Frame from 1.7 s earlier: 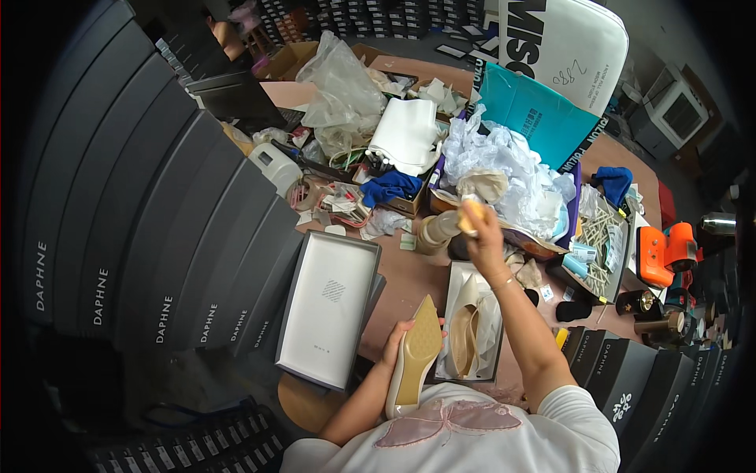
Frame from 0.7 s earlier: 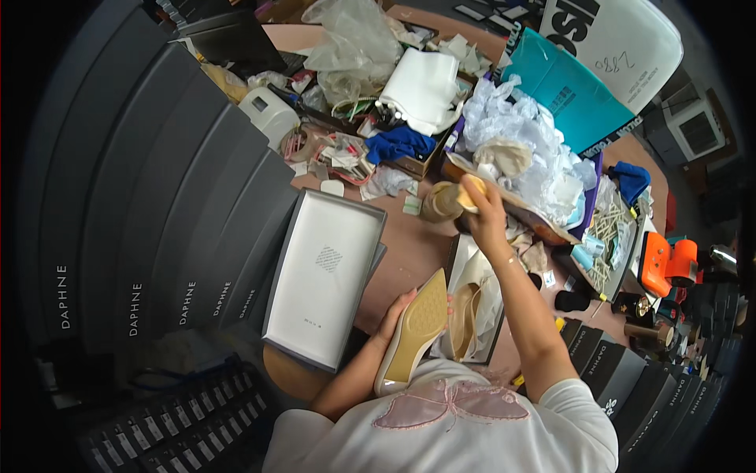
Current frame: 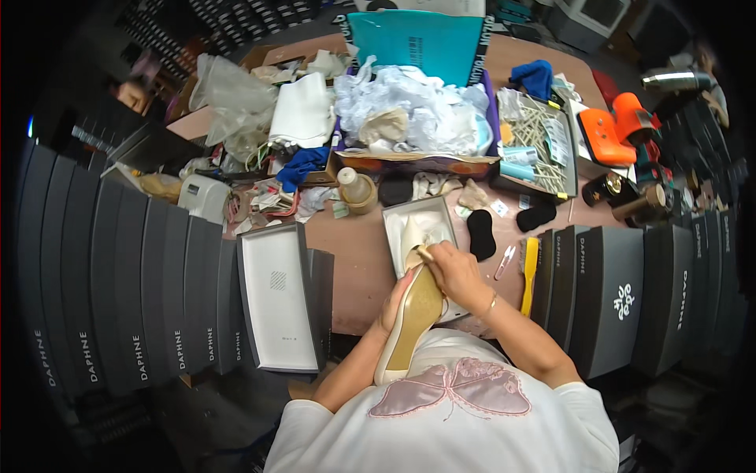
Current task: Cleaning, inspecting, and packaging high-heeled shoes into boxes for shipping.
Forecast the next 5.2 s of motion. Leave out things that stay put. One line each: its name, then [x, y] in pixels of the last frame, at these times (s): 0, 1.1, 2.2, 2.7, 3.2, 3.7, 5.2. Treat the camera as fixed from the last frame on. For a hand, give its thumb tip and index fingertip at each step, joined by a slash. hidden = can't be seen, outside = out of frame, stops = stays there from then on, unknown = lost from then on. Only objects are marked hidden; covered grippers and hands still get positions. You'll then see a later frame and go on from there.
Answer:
cream high-heeled shoe: [412, 322] [393, 323] [390, 315] [383, 322] [371, 266] [358, 263] [358, 263]
cream high-heeled shoe: [412, 242] [412, 242] [412, 242] [412, 242] [426, 265] [419, 249] [403, 325]
small beige wiping cloth: [421, 254] [424, 287] [407, 330] [381, 305] [447, 303] [481, 351] [420, 291]
left hand: [405, 272]/[435, 270] [392, 276]/[425, 275] [388, 275]/[426, 280] [377, 278]/[408, 273] [356, 248]/[360, 245] [348, 218]/[389, 187] [404, 270]/[437, 272]
right hand: [426, 277]/[426, 272] [417, 322]/[417, 317] [419, 319]/[417, 311] [400, 296]/[398, 287] [448, 310]/[445, 305] [478, 310]/[469, 318] [420, 338]/[424, 335]

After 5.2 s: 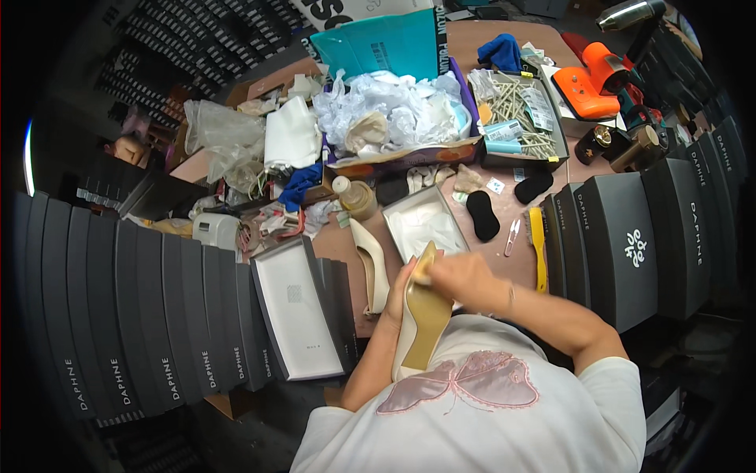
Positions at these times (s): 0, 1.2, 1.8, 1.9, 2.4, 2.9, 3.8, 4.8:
cream high-heeled shoe: [423, 317] [423, 319] [425, 301] [426, 317] [424, 306] [406, 291] [398, 284] [388, 317]
small beige wiping cloth: [422, 273] [423, 254] [403, 325] [416, 265] [502, 248] [514, 220] stops
left hand: [409, 260]/[442, 257] [403, 254]/[438, 253] [410, 255]/[445, 254] [410, 257]/[443, 256] [403, 259]/[441, 254] [376, 261]/[412, 256] [378, 286]/[395, 274] [378, 312]/[379, 303]
right hand: [434, 321]/[437, 318] [433, 289]/[437, 284] [427, 296]/[425, 290] [430, 293]/[429, 285] [504, 230]/[498, 239] [449, 290]/[446, 252] [433, 197]/[429, 194] [447, 304]/[446, 299]

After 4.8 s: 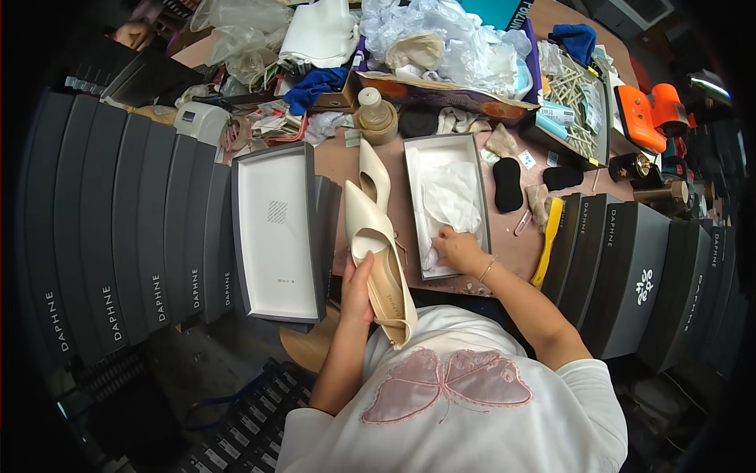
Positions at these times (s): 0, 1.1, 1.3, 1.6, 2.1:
cream high-heeled shoe: [378, 263] [366, 221] [366, 228] [381, 227] [375, 237]
white tissue paper sheet: [450, 203] [448, 195] [488, 192] [557, 169] [566, 165]
white tissue paper sheet: hidden hidden [445, 208] [445, 208] [494, 183]
left hand: [366, 254]/[368, 242] [352, 210]/[350, 201] [358, 215]/[357, 206] [372, 214]/[372, 208] [370, 223]/[373, 211]
right hand: [439, 261]/[439, 255] [446, 231]/[442, 216] [493, 205]/[495, 189] [526, 198]/[533, 182] [521, 197]/[532, 184]

